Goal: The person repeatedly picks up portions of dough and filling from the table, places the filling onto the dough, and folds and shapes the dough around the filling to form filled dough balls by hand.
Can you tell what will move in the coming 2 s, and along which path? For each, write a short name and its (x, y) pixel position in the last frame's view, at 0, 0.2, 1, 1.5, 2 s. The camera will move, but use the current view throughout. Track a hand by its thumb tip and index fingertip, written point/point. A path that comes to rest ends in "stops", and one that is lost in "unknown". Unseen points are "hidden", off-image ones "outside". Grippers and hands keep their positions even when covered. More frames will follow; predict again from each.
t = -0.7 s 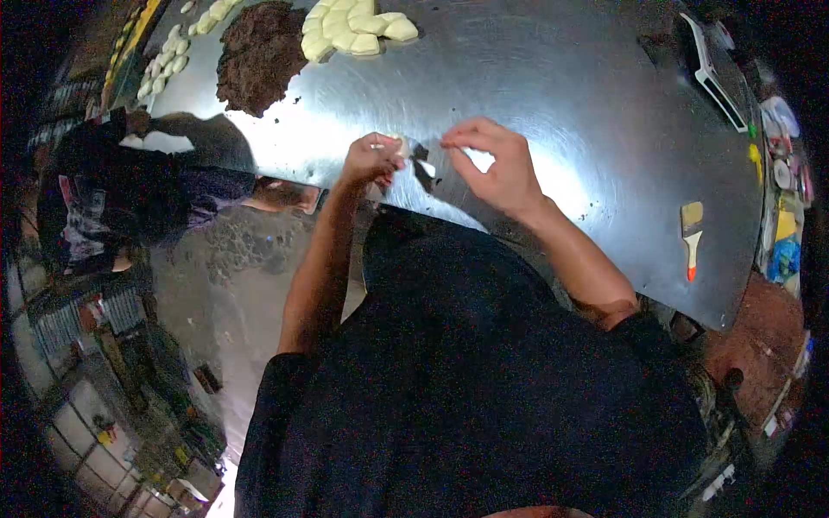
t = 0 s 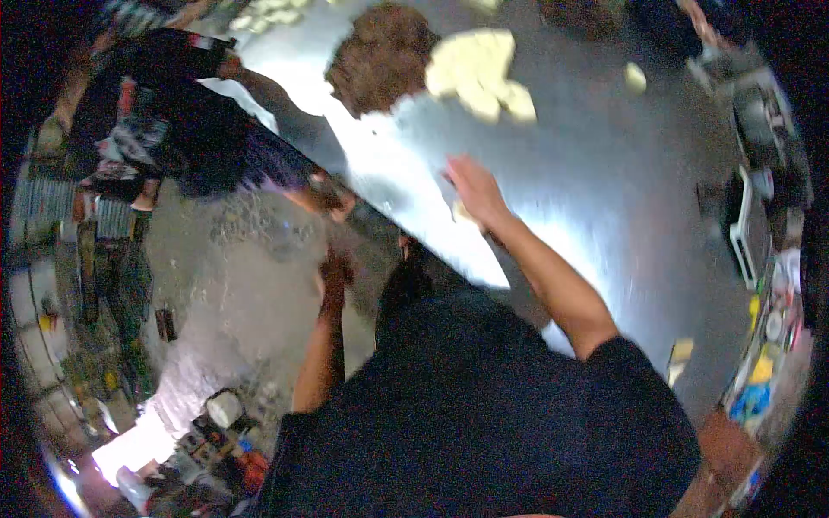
small filled dough ball: (461, 210) (473, 225) hidden hidden hidden
cut piece of pale dough: (519, 102) (519, 102) (502, 96) (529, 269) (712, 310)
left hand: (344, 261)/(343, 254) (321, 317)/(334, 311) (385, 249)/(390, 256) (506, 265)/(513, 246) (467, 184)/(475, 173)
right hand: (446, 187)/(448, 168) (468, 227)/(471, 210) (505, 109)/(505, 86) (577, 288)/(576, 260) (684, 361)/(698, 363)

